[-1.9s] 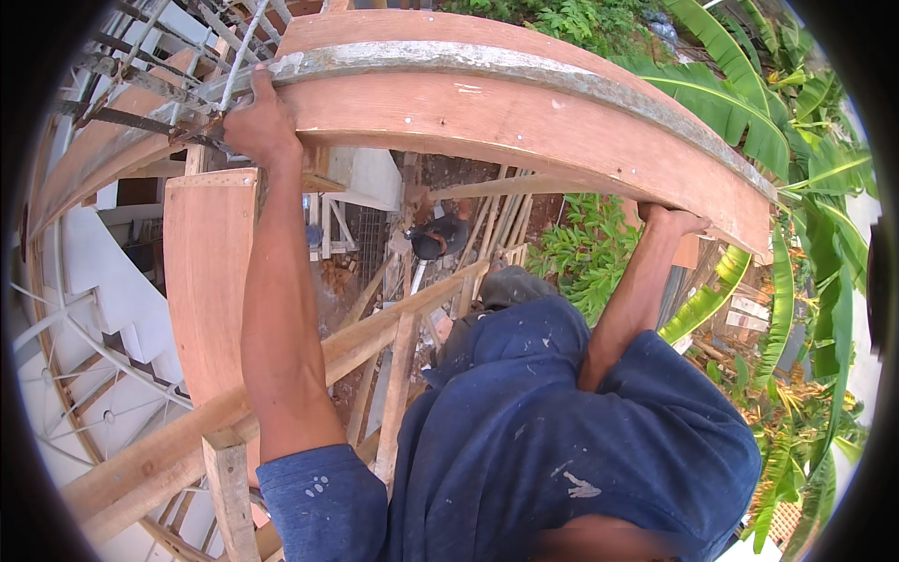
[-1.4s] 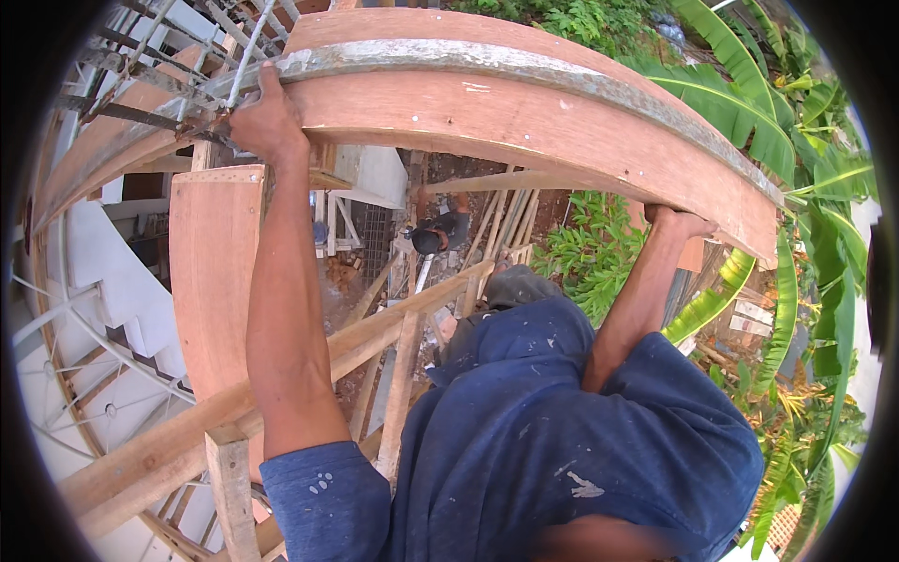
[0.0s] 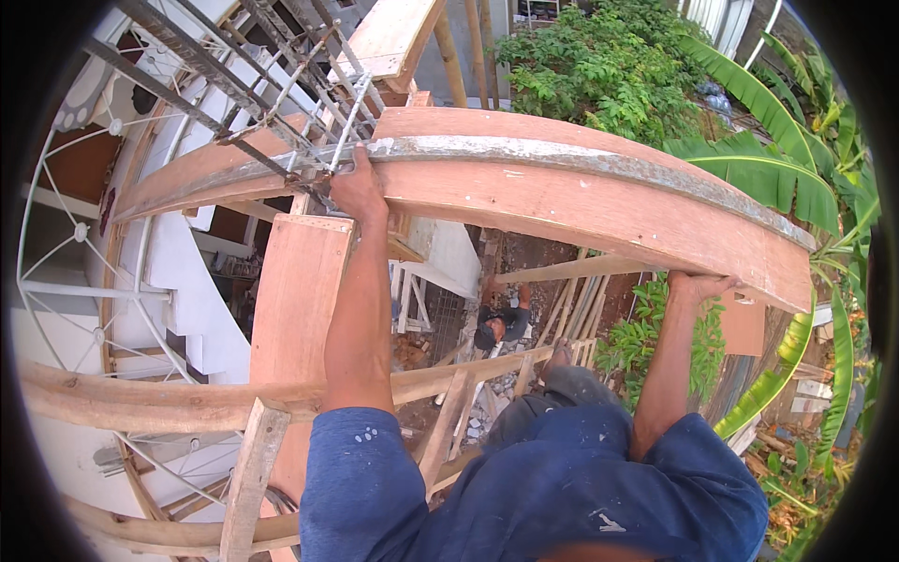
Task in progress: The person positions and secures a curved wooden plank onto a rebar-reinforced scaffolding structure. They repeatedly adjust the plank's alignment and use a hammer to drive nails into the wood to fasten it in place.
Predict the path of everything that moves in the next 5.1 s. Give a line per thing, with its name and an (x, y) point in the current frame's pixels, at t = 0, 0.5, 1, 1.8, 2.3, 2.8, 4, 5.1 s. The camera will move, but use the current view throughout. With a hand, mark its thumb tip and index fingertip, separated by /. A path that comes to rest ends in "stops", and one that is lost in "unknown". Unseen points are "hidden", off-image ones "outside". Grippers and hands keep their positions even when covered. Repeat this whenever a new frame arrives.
long reddish wooden plank: (590, 194) (590, 188) (584, 191) (575, 186) (570, 184) stops
weathered gray metal straightedge: (386, 148) (386, 148) (416, 142) (412, 151) (408, 156) (405, 156) (410, 158) (401, 157)
left hand: (361, 142)/(358, 170) (379, 155)/(365, 166) (454, 143)/(430, 128) (445, 142)/(429, 140) (445, 143)/(430, 145) (484, 146)/(465, 136) (503, 149)/(485, 152) (477, 166)/(464, 145)
right hand: (741, 279)/(723, 246) (740, 272)/(724, 239) (744, 272)/(729, 234) (746, 262)/(728, 222) (744, 260)/(727, 225) (741, 252)/(726, 223) (744, 251)/(726, 220) (747, 247)/(728, 210)

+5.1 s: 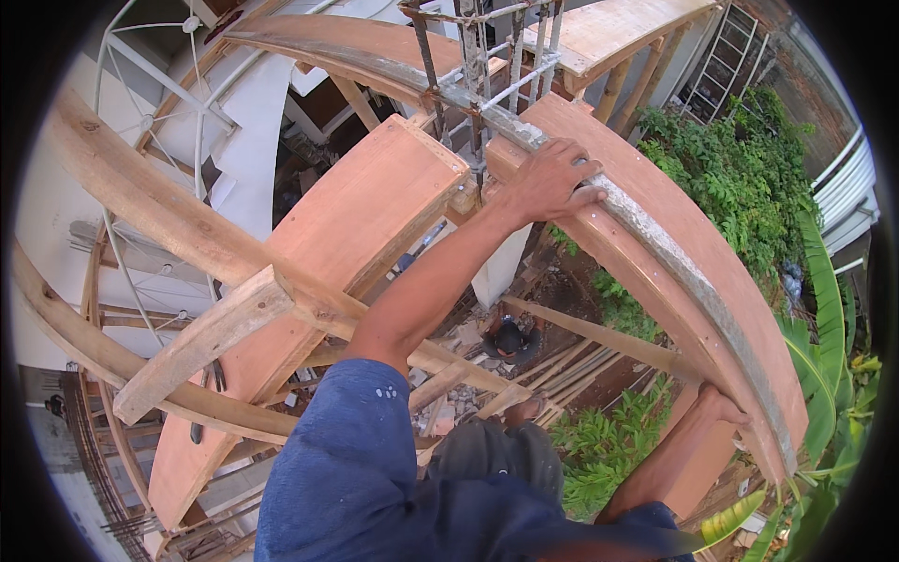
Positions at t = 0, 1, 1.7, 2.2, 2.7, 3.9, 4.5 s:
long reddish wooden plank: (663, 267) (695, 289) (687, 287) (681, 280) (691, 288) (709, 311) (673, 258)
left hand: (605, 200)/(604, 174) (539, 210)/(580, 154) (556, 216)/(585, 156) (557, 211)/(584, 157) (552, 217)/(581, 156) (540, 148)/(547, 121) (565, 168)/(563, 140)
right hand: (757, 418)/(760, 379) (757, 417)/(757, 395) (761, 418)/(759, 390) (760, 410)/(761, 390) (757, 424)/(756, 395) (753, 428)/(751, 399) (763, 424)/(763, 397)

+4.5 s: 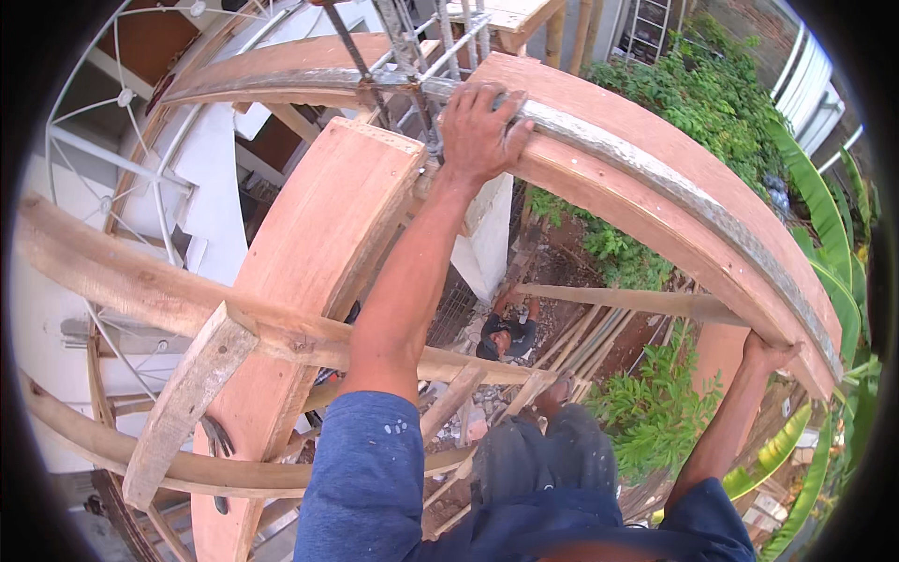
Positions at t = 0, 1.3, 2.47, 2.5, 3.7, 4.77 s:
long reddish wooden plank: (667, 190) (604, 170) (598, 170) (596, 167) (601, 166) (592, 154)
weathered gray metal straightedge: (489, 103) (491, 88) (492, 89) (490, 86) (491, 80) (510, 83)
left hand: (528, 125)/(517, 97) (523, 111)/(518, 90) (520, 119)/(503, 85) (520, 118)/(502, 83) (522, 113)/(501, 76) (510, 98)/(496, 71)
right hand: (802, 338)/(794, 311) (553, 87)/(545, 72) (557, 107)/(562, 82) (557, 106)/(562, 81) (553, 102)/(565, 75) (611, 219)/(648, 122)

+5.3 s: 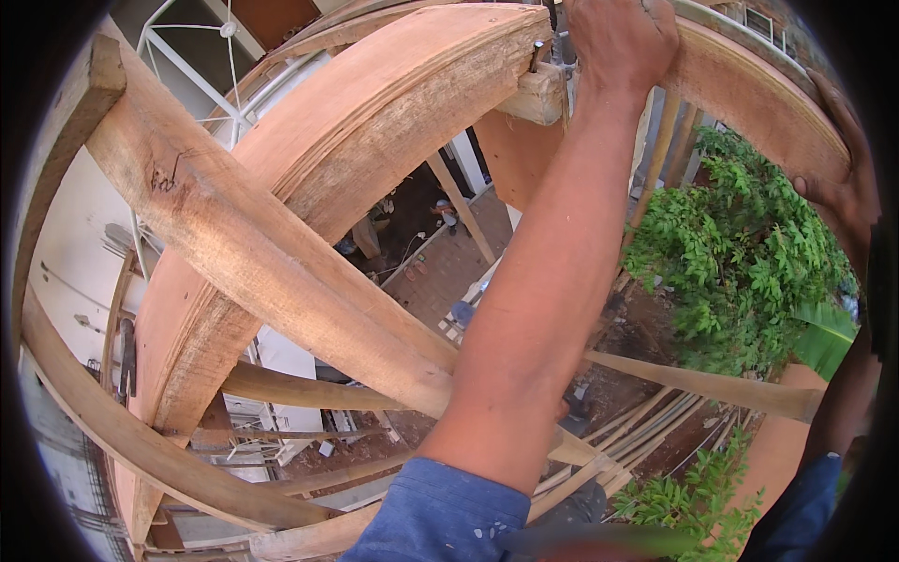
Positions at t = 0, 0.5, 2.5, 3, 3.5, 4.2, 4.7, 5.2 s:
weathered gray metal straightedge: (688, 10) (668, 3) hidden hidden hidden hidden hidden hidden
bamboo support pole: (709, 385) (709, 385) (709, 385) (709, 385) (806, 430) (811, 420) (804, 424) (814, 435)
left hand: outside outside (674, 31)/outside (664, 24)/outside (660, 39)/outside (644, 40)/outside (681, 61)/(687, 3) (680, 60)/(690, 8)

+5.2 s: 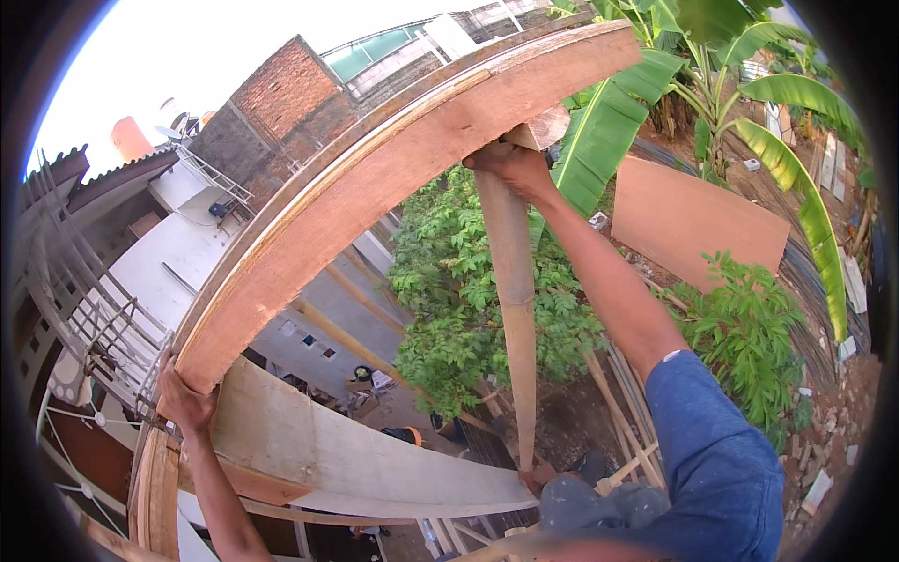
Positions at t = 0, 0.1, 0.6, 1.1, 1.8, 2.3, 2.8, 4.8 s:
long reddish wooden plank: (368, 176) (367, 180) (326, 207) (324, 235) (300, 254) (297, 256) (337, 229) (265, 315)
bamboo support pole: (515, 295) (515, 297) (517, 297) (532, 299) (533, 307) (536, 297) (534, 309) hidden
left hand: (203, 371)/(173, 351) (202, 371)/(173, 351) (213, 367)/(175, 346) (226, 370)/(182, 347) (220, 385)/(169, 362) (218, 413)/(172, 400) (216, 431)/(181, 424) (210, 398)/(172, 385)
right hand: (468, 156)/(479, 124) (471, 155)/(477, 126) (507, 129)/(514, 106) (532, 146)/(537, 132) (533, 138)/(535, 129) stops

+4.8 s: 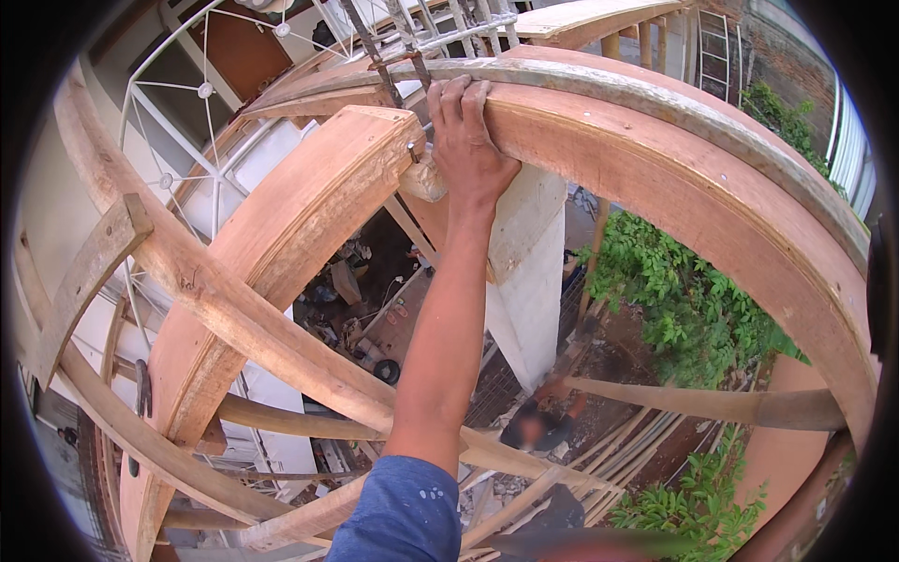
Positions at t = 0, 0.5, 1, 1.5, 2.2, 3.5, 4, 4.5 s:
long reddish wooden plank: (695, 176) (719, 237) (752, 284) (756, 291) (759, 222) (754, 208) (739, 206) (734, 197)
weathered gray metal straightedge: (485, 70) (485, 70) (485, 70) (485, 70) (485, 70) (514, 73) (525, 85) (516, 82)
bamboo support pole: hidden (699, 388) (659, 351) (706, 322) stops
left hand: (516, 133)/(489, 83) (527, 156)/(491, 103) (523, 156)/(485, 111) (526, 159)/(483, 114) (523, 175)/(487, 112) (561, 103)/(552, 91) (573, 95)/(566, 91) (579, 103)/(563, 91)

